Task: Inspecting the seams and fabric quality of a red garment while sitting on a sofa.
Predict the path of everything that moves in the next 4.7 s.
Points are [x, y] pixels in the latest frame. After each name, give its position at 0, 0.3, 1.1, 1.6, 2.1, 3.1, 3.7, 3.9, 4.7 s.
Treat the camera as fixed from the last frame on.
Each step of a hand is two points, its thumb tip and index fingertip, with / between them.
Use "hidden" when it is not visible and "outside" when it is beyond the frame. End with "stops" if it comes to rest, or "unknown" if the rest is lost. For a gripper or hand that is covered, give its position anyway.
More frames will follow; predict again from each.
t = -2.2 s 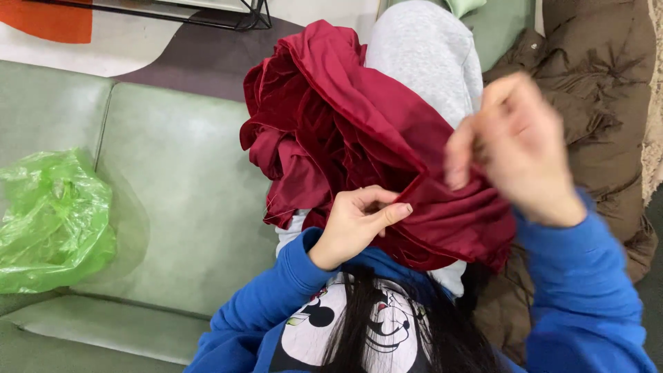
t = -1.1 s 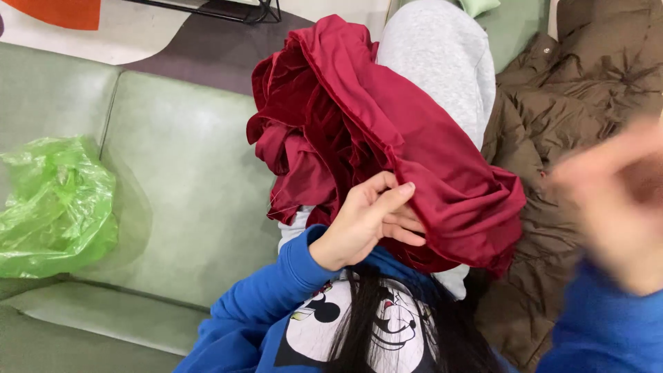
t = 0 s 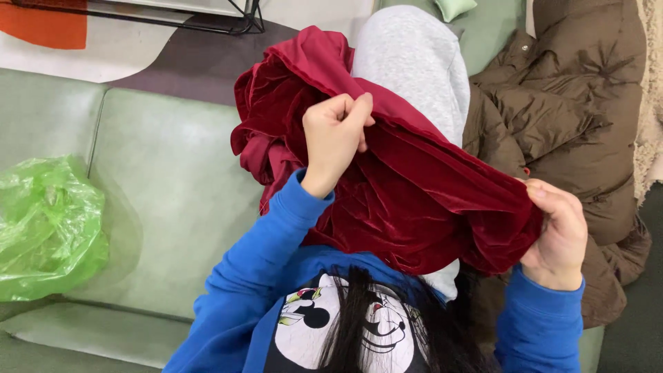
red velvet garment: [381, 155] [369, 147] [364, 150] stops
left hand: [368, 96]/[363, 131] [425, 159]/[439, 130] [367, 225]/[368, 202] [368, 229]/[365, 199] [369, 228]/[363, 200] [367, 229]/[359, 200] [368, 231]/[360, 203] [369, 231]/[364, 199] [358, 219]/[352, 191]
right hand: [530, 195]/[521, 205] [506, 218]/[504, 238] [396, 235]/[397, 231] [391, 239]/[391, 226] [388, 240]/[389, 224] [385, 238]/[385, 227] [380, 235]/[384, 228] [381, 234]/[385, 229] [382, 228]/[378, 227]

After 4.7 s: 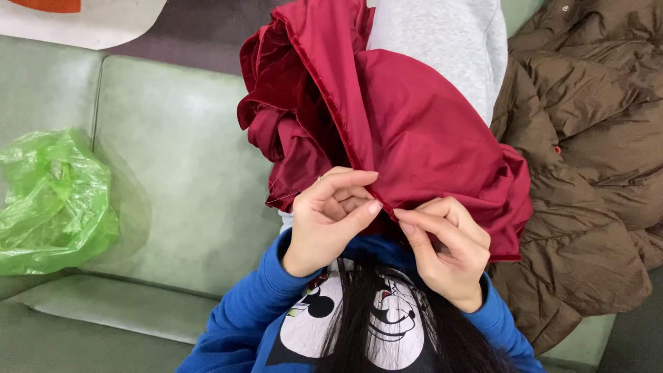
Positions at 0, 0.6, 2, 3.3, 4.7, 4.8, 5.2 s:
right hand: [403, 216]/[400, 215] [404, 217]/[401, 217] [405, 209]/[403, 206] [398, 209]/[397, 210] stops

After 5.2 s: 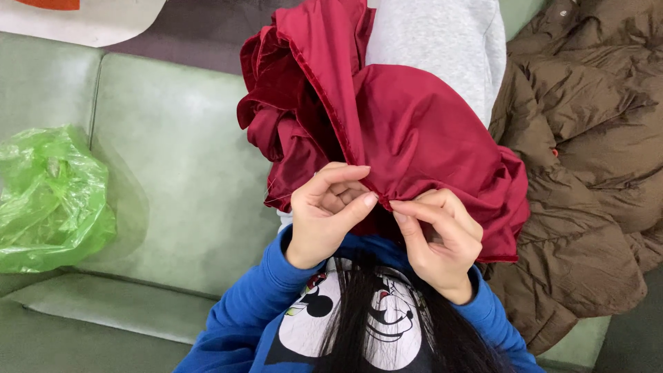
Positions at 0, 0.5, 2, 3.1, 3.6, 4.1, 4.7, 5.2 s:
left hand: [373, 198]/[365, 170] [376, 204]/[370, 173] [384, 185]/[390, 162] [399, 200]/[399, 194] [400, 197]/[398, 189] [402, 191]/[414, 181] [387, 180]/[393, 164] [358, 187]/[359, 165]
right hand: [397, 204]/[397, 204] [397, 200]/[397, 204] [388, 174]/[394, 166] unknown

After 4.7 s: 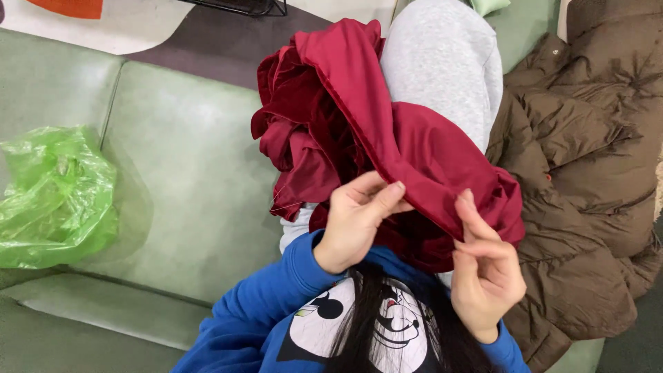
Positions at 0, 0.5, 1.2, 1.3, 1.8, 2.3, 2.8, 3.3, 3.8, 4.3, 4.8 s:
left hand: [398, 190]/[403, 175] [371, 195]/[372, 174] [376, 210]/[373, 177] [377, 209]/[372, 181] [377, 214]/[373, 180] [379, 213]/[375, 179] [372, 204]/[367, 178] [365, 201]/[357, 176] [368, 206]/[362, 177] stops
right hand: [462, 241]/[460, 252] [396, 213]/[399, 203] [395, 221]/[395, 210] [392, 221]/[394, 210] [393, 218]/[393, 210] [392, 214]/[395, 213] [394, 215]/[396, 210] [396, 214]/[387, 210] [399, 212]/[392, 211] [402, 211]/[394, 209] [401, 209]/[396, 207]

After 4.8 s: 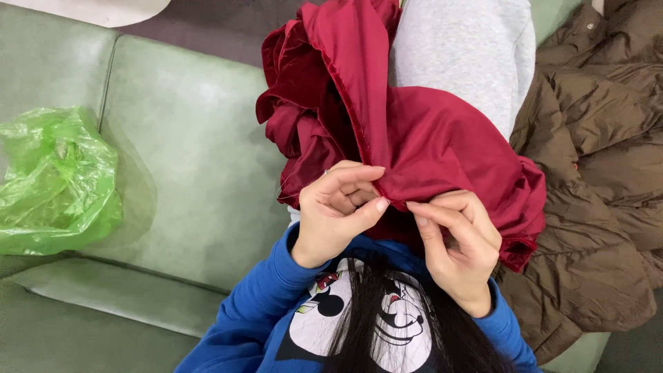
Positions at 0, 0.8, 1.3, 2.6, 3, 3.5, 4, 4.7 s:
right hand: [419, 206]/[413, 204] [413, 217]/[411, 209] [413, 218]/[410, 210] [410, 215]/[412, 210] [404, 214]/[408, 211] [407, 216]/[408, 216] [402, 216]/[407, 213] [403, 212]/[407, 211]

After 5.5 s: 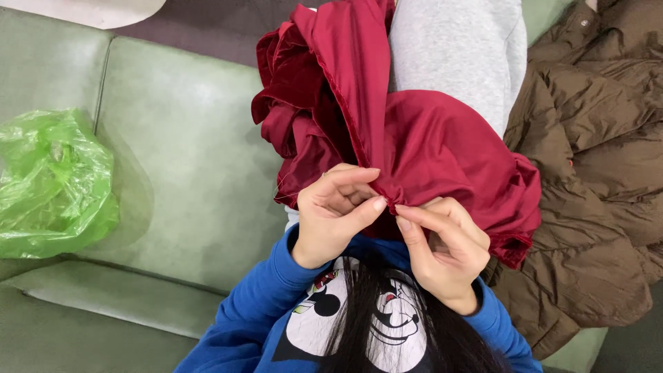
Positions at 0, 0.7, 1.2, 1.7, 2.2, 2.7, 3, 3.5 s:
thin sewing needle: hidden hidden hidden hidden hidden [532, 95] [536, 91] [514, 105]
left hand: [382, 202]/[374, 169] [388, 208]/[384, 177] [392, 195]/[387, 165] [403, 182]/[402, 154] [402, 187]/[405, 165] [405, 197]/[407, 188] [402, 206]/[399, 199] [403, 209]/[401, 205]
right hand: [399, 212]/[402, 210] [401, 204]/[412, 215] [399, 195]/[402, 199] [417, 186]/[421, 188] [406, 172]/[410, 173] [558, 73]/[548, 91] [555, 72]/[546, 82] [520, 95]/[518, 94]

